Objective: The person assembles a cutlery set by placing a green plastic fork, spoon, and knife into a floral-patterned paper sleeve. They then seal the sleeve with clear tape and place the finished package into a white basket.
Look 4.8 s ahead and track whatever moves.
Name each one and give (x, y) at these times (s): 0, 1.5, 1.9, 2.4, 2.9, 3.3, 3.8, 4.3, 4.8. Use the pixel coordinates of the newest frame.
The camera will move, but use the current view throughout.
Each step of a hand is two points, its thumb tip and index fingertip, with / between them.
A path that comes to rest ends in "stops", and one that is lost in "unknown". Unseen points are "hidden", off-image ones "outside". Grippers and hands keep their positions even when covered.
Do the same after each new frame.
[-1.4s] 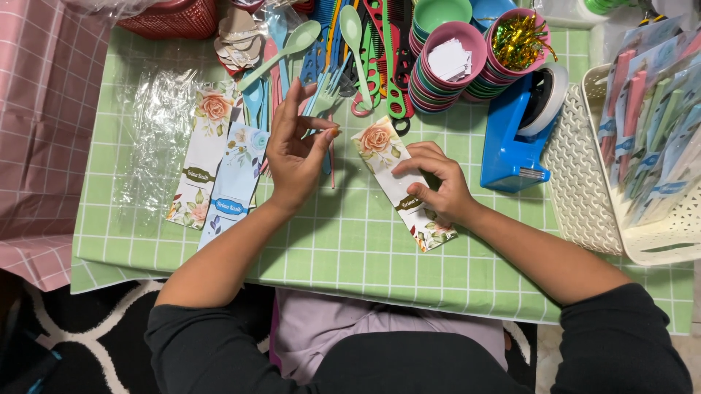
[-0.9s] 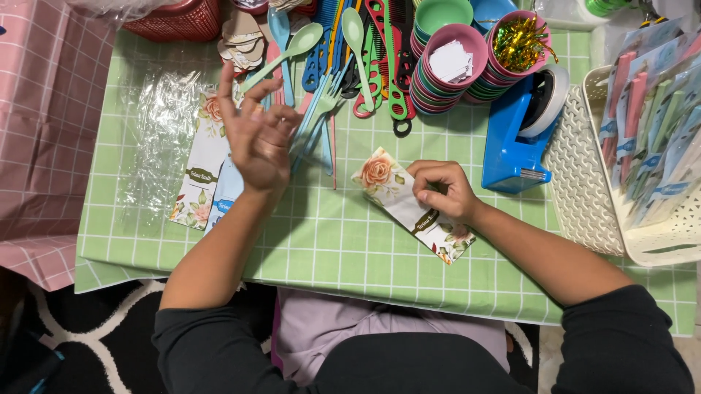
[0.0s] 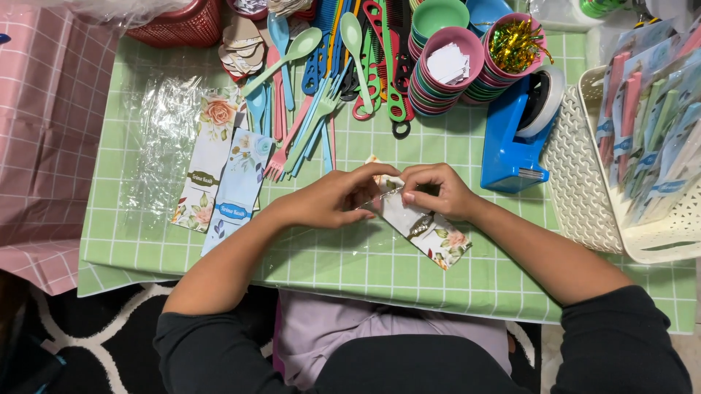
floral paper card with orange rose: (417, 216) (391, 1) (390, 6) (375, 11) (368, 22) (364, 24) (363, 29) (368, 25) (369, 26)
clear plastic sleeve: (370, 221) (344, 203) (346, 196) (350, 198) (349, 197) (348, 198) (341, 195) (338, 193) (337, 191)
left hand: (372, 215)/(399, 176) (330, 125)/(317, 102) (333, 126)/(317, 100) (333, 127)/(317, 101) (333, 126)/(317, 101) (330, 124)/(315, 103) (326, 121)/(324, 113) (326, 123)/(329, 110) (320, 118)/(327, 112)
right hand: (402, 195)/(408, 205) (393, 5)/outside (387, 16)/outside (377, 24)/(405, 4) (364, 31)/(388, 13) (361, 34)/(383, 19) (359, 35)/(381, 15) (366, 30)/(389, 6) (367, 31)/(390, 3)

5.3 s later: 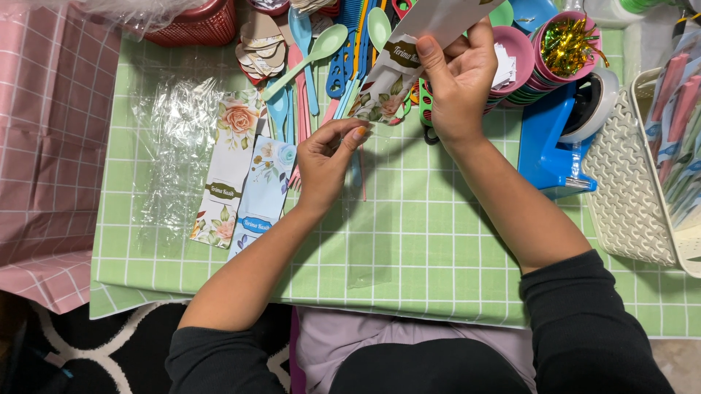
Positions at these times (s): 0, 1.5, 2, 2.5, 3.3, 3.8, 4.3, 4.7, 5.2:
floral paper card with orange rose: (423, 33) (382, 67) (374, 83) (369, 97) (359, 121) (284, 93) (337, 114) (343, 114) (363, 131)
clear plastic sleeve: (370, 210) (373, 210) (373, 209) (368, 207) (352, 200) (322, 173) (353, 193) (354, 191) (356, 206)
green plastic spoon: (381, 41) (381, 41) (381, 41) (381, 41) (381, 41) (381, 41) (382, 54) (438, 22) (423, 35)
left hand: (363, 132)/(363, 124) (363, 134)/(367, 129) (360, 131)/(364, 119) (361, 131)/(363, 122) (352, 123)/(353, 110) (273, 88)/(272, 74) (329, 110)/(333, 109) (337, 116)/(313, 81) (361, 134)/(332, 80)
right hand: (421, 38)/(446, 13) (376, 79)/(391, 70) (373, 91)/(386, 91) (387, 70)/(397, 89) (374, 99)/(369, 42) (383, 88)/(377, 53) (402, 86)/(389, 45) (410, 49)/(426, 28) (395, 52)/(420, 31)

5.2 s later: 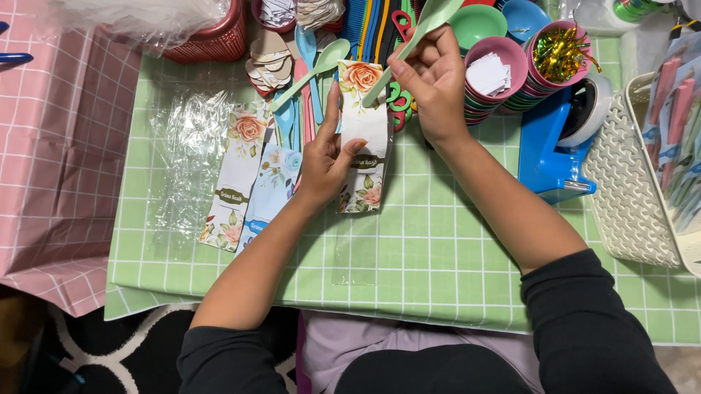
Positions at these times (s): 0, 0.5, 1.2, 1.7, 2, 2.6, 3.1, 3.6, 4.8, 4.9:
floral paper card with orange rose: (363, 137) (356, 133) (363, 105) (378, 106) (377, 104) (380, 104) (286, 67) (317, 78) (383, 110) (382, 108)
clear plastic sleeve: (357, 208) (355, 204) (357, 177) (359, 175) (351, 172) (351, 170) (294, 150) (322, 150) (344, 172) (344, 172)
green plastic spoon: (412, 44) (382, 62) (398, 60) (400, 70) (403, 67) (388, 89) (284, 67) (316, 78) (389, 115) (387, 115)
green plastic fork: (348, 131) (348, 131) (348, 131) (348, 131) (348, 131) (348, 131) (348, 131) (350, 128) (438, 58) (425, 71)
left hand: (361, 139)/(333, 89) (356, 132)/(335, 88) (364, 142)/(329, 81) (373, 148)/(352, 90) (366, 143)/(351, 93) (363, 140)/(352, 95) (286, 107)/(269, 72) (317, 111)/(297, 90) (360, 144)/(356, 124) (359, 143)/(354, 121)
right hand: (390, 62)/(413, 41) (369, 100)/(383, 77) (386, 72)/(391, 87) (396, 56)/(389, 52) (402, 56)/(411, 79) (394, 60)/(393, 28) (393, 61)/(405, 22) (356, 119)/(360, 89) (496, 11)/(487, 13) (471, 13)/(466, 11)

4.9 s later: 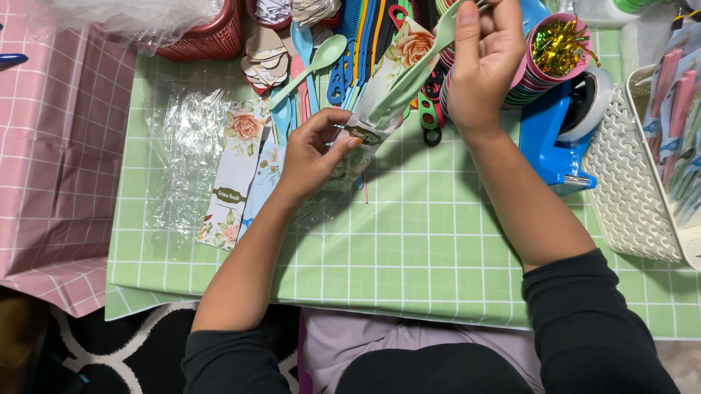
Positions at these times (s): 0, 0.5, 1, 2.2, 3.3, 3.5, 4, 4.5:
floral paper card with orange rose: (379, 104) (377, 105) (363, 95) (249, 78) (306, 87) (309, 89) (328, 104) (351, 111)
clear plastic sleeve: (342, 170) (347, 167) (338, 160) (284, 137) (316, 157) (313, 157) (318, 170) (322, 174)
green plastic spoon: (383, 112) (381, 114) (364, 111) (249, 86) (309, 103) (309, 104) (328, 121) (346, 126)
green plastic fork: (422, 66) (385, 97) (359, 111) (257, 97) (309, 112) (310, 113) (326, 128) (341, 134)
green plastic chopstick: hidden hidden hidden hidden (353, 126) (367, 108) (436, 41) (424, 36)
left hand: (356, 140)/(351, 118) (358, 142)/(352, 113) (350, 129)/(343, 105) (229, 90)/(229, 96) (288, 94)/(283, 84) (288, 96)/(287, 86) (313, 107)/(309, 90) (331, 118)/(328, 100)
right hand: (468, 5)/(463, 3) (410, 35)/(416, 31) (379, 65)/(368, 62) (352, 129)/(332, 122) (385, 99)/(362, 97) (388, 96)/(388, 92) (476, 25)/(477, 35) (481, 4)/(478, 9)

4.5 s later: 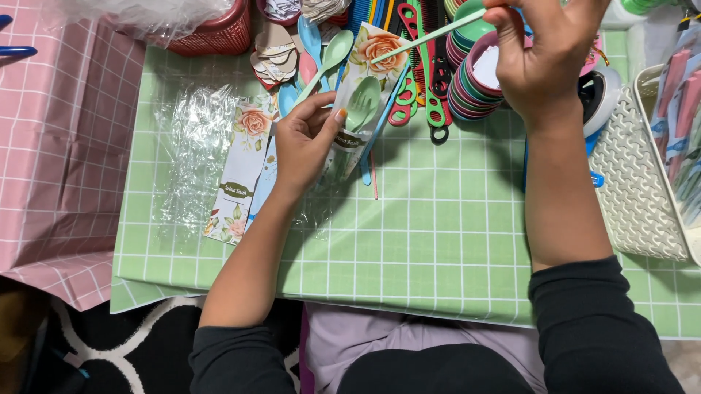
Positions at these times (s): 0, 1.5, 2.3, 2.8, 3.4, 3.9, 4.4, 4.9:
floral paper card with orange rose: (361, 107) (374, 128) (390, 116) (393, 125) (381, 115) (274, 62) (245, 52) (256, 55)
clear plastic sleeve: (332, 170) (341, 177) (355, 170) (358, 171) (352, 163) (296, 123) (277, 112) (285, 110)
green plastic spoon: (356, 123) (374, 136) (392, 127) (395, 131) (381, 121) (282, 67) (253, 59) (262, 58)
green plastic fork: (353, 129) (371, 142) (386, 138) (391, 139) (377, 128) (284, 77) (259, 71) (268, 70)
green plastic chopstick: (438, 33) (391, 99) (412, 74) (412, 89) (376, 109) (266, 70) (241, 67) (249, 67)
left hand: (342, 114)/(339, 96) (357, 127)/(361, 109) (370, 164)/(359, 78) (364, 164)/(368, 86) (364, 147)/(359, 80) (283, 97)/(230, 50) (245, 86)/(201, 49) (252, 87)/(213, 49)
right hand: (497, 1)/(493, 6) (396, 79)/(400, 85) (437, 33)/(445, 5) (442, 37)/(436, 22) (404, 51)/(395, 56) (403, 381)/outside (439, 347)/(407, 372) (466, 340)/(409, 367)

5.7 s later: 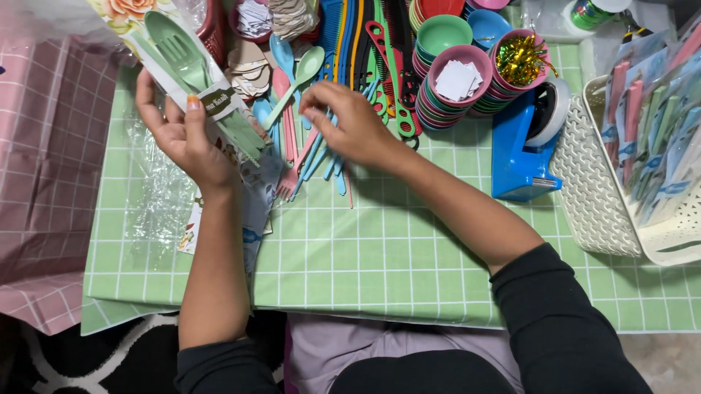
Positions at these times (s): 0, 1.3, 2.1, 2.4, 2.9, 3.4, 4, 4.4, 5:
floral paper card with orange rose: (192, 74) (211, 80) (240, 86) (238, 86) (239, 86) (240, 85) (279, 95) (340, 121) (345, 126)
clear plastic sleeve: (230, 134) (244, 133) (266, 141) (264, 141) (263, 142) (264, 141) (288, 150) (328, 172) (330, 174)
green plastic spoon: (200, 82) (218, 87) (248, 95) (246, 95) (245, 95) (245, 95) (287, 103) (341, 130) (345, 135)
green plastic fork: (206, 94) (223, 98) (251, 105) (249, 105) (248, 105) (250, 105) (287, 112) (338, 138) (342, 142)
green plastic chopstick: (188, 93) (204, 96) (234, 101) (232, 101) (231, 100) (232, 100) (269, 103) (326, 123) (332, 129)
green plastic chopstick: hidden hidden hidden hidden hidden hidden (330, 31) (369, 10) (338, 53)
green plastic spoon: (294, 85) (311, 82) (308, 78) (306, 78) (306, 81) (307, 77) (313, 90) stops
left hand: (195, 98)/(144, 75) (209, 101)/(165, 73) (236, 104)/(201, 77) (234, 104)/(199, 77) (232, 103)/(198, 75) (233, 102)/(200, 75) (272, 107)/(246, 78) (322, 136)/(315, 103) (324, 137)/(322, 108)
right hand: (308, 111)/(304, 115) (295, 119)/(299, 102) (297, 114)/(315, 105) (317, 108)/(314, 105) (293, 120)/(308, 110) (303, 114)/(312, 114) (327, 14)/outside outside (341, 7)/(351, 10)

